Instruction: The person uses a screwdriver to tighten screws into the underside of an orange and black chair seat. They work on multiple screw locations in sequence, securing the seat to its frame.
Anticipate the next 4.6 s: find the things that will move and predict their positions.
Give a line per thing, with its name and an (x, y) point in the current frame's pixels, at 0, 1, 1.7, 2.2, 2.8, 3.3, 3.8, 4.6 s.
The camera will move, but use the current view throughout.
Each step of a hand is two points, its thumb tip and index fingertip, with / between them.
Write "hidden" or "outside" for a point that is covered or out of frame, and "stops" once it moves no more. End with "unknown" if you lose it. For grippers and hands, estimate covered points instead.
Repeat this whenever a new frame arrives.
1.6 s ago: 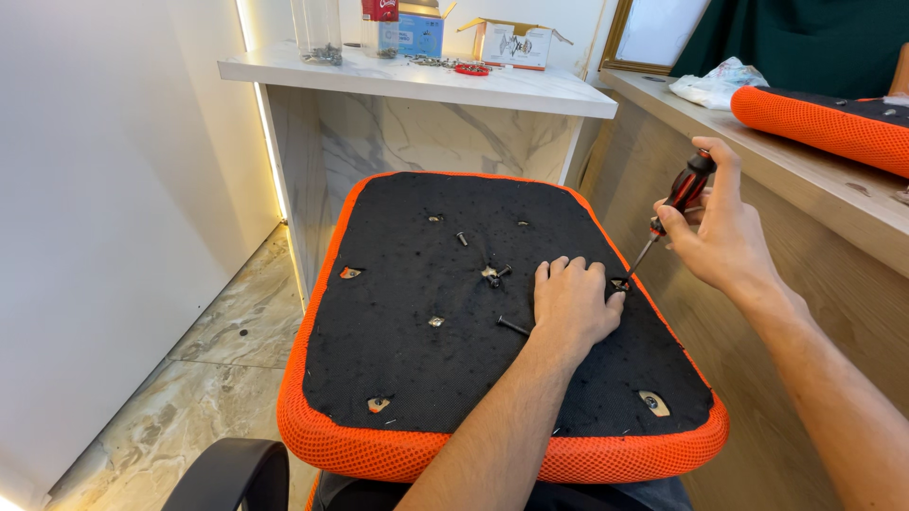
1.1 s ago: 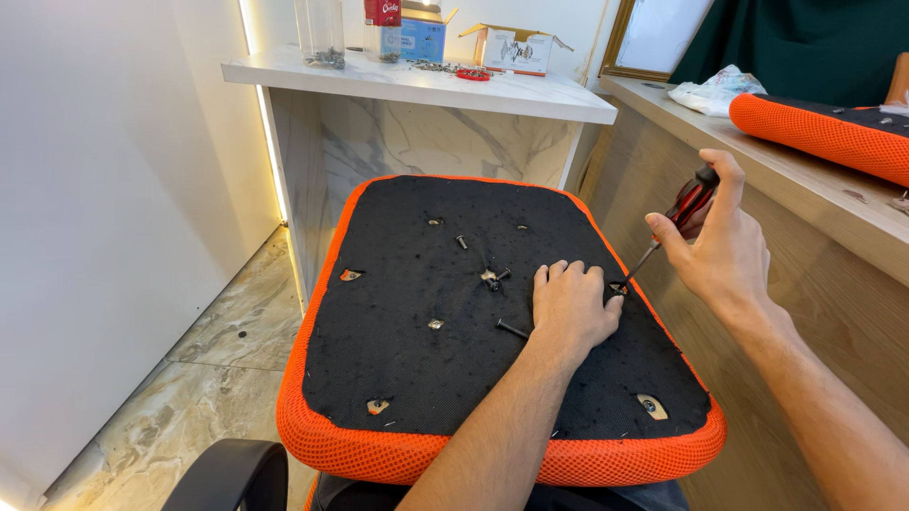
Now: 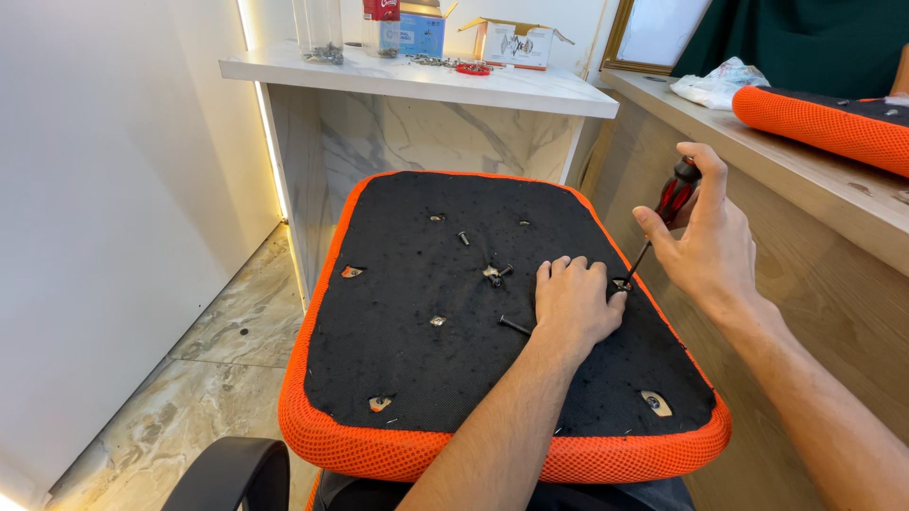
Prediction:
red and black screwdriver: (665, 212) (675, 207) (647, 228) (650, 238) (650, 237) (648, 234) (663, 206) (682, 207)
left hand: (621, 298)/(598, 277) (658, 307)/(673, 255) (640, 289)/(653, 259) (641, 294)/(656, 269) (642, 292)/(655, 273) (645, 293)/(655, 276) (648, 307)/(641, 274) (652, 314)/(633, 304)
right hand: (644, 216)/(691, 147) (663, 208)/(713, 142) (897, 206)/outside (891, 192)/outside (885, 163)/(889, 137) (643, 198)/(632, 132) (672, 179)/(681, 131) (669, 202)/(702, 137)

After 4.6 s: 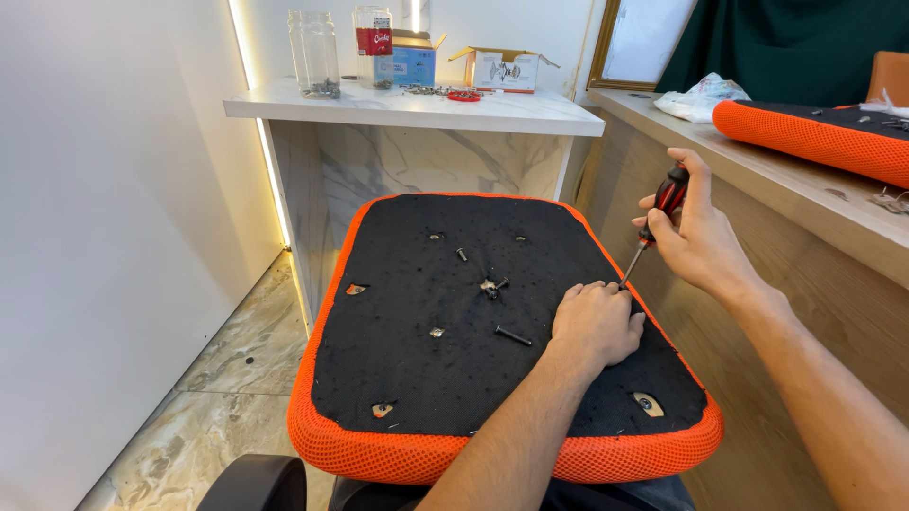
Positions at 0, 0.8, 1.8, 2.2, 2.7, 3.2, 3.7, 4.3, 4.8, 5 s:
left hand: (640, 319)/(621, 311) (634, 315)/(614, 307) (638, 320)/(619, 310) (636, 318)/(616, 310) (620, 309)/(596, 290) (629, 314)/(583, 275) stops
right hand: (645, 213)/(672, 152) (653, 221)/(686, 158) (650, 220)/(686, 158) (642, 225)/(680, 153) (645, 226)/(690, 163) (641, 221)/(678, 153) (659, 226)/(693, 154) (655, 225)/(705, 160) (642, 225)/(684, 158) (642, 225)/(692, 162)

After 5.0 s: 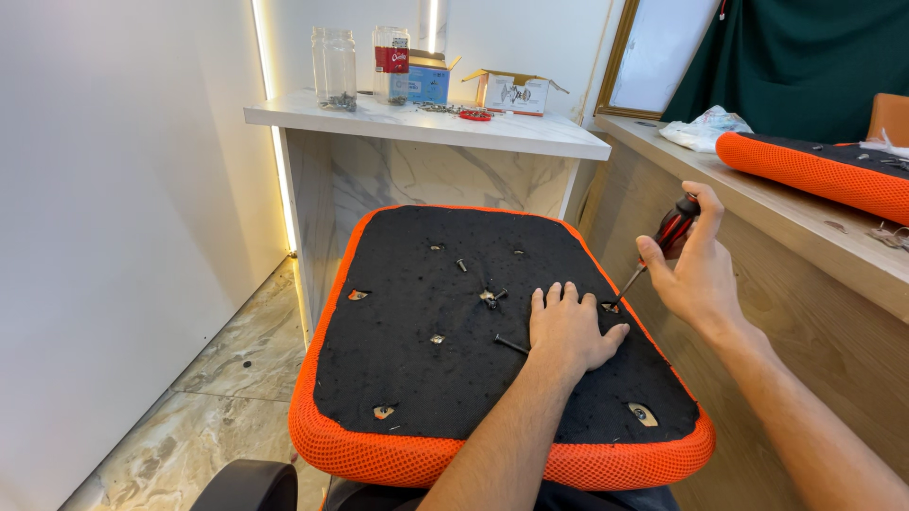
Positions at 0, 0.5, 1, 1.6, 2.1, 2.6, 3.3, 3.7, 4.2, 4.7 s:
left hand: (625, 331)/(585, 297) (624, 331)/(585, 296) (626, 329)/(586, 298) (634, 336)/(611, 303) stops
right hand: (642, 245)/(692, 187) (663, 241)/(708, 182) (656, 247)/(702, 189) (640, 232)/(669, 183) (646, 243)/(683, 179) (653, 236)/(687, 174) (647, 242)/(694, 183) (650, 242)/(698, 183) (657, 251)/(712, 191) (635, 239)/(676, 181)

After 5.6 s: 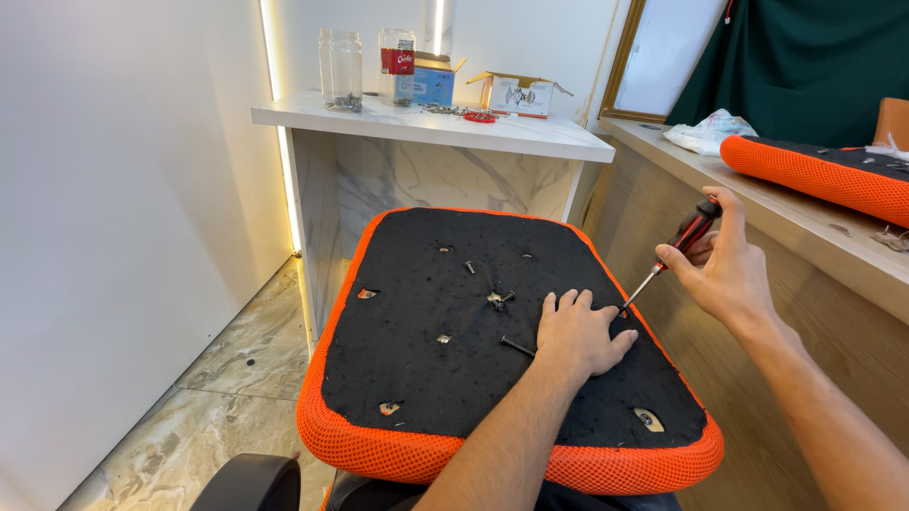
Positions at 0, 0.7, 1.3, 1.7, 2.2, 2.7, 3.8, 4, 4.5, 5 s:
red and black screwdriver: (677, 247) (678, 247) (661, 242) (658, 241) (660, 235) (668, 238) (669, 240) (664, 239) (656, 238) (666, 243)
right hand: (665, 252)/(712, 190) (665, 248)/(719, 189) (647, 254)/(690, 185) (648, 252)/(686, 185) (647, 240)/(685, 178) (652, 241)/(702, 179) (658, 246)/(704, 186) (649, 241)/(695, 181) (643, 246)/(683, 178) (652, 246)/(702, 184)

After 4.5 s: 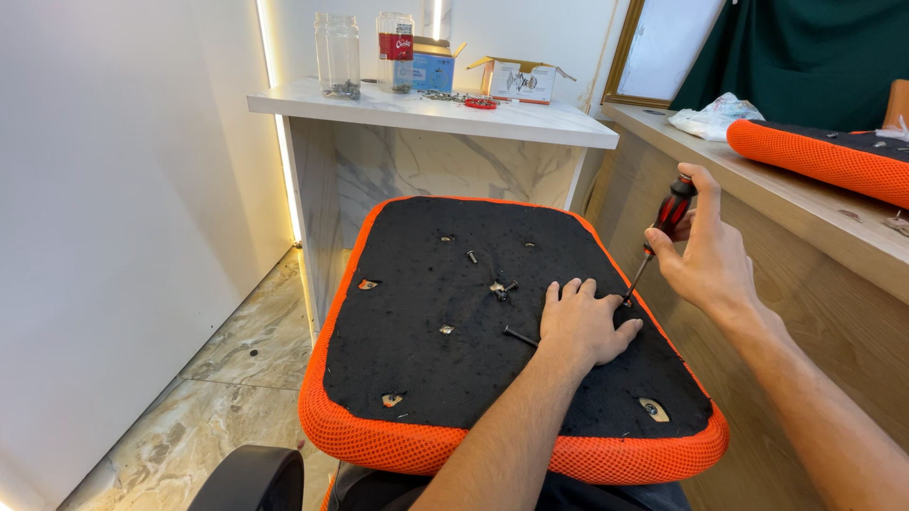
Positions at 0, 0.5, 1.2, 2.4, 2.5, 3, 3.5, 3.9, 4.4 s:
red and black screwdriver: (662, 227) (672, 232) (681, 241) (682, 233) (679, 233) (677, 235) (677, 230) (680, 233) (685, 238)
right hand: (648, 235)/(690, 165) (657, 235)/(709, 171) (666, 243)/(728, 182) (664, 231)/(719, 169) (667, 236)/(717, 173) (663, 238)/(715, 176) (661, 235)/(711, 169) (668, 233)/(718, 172) (671, 240)/(727, 179)

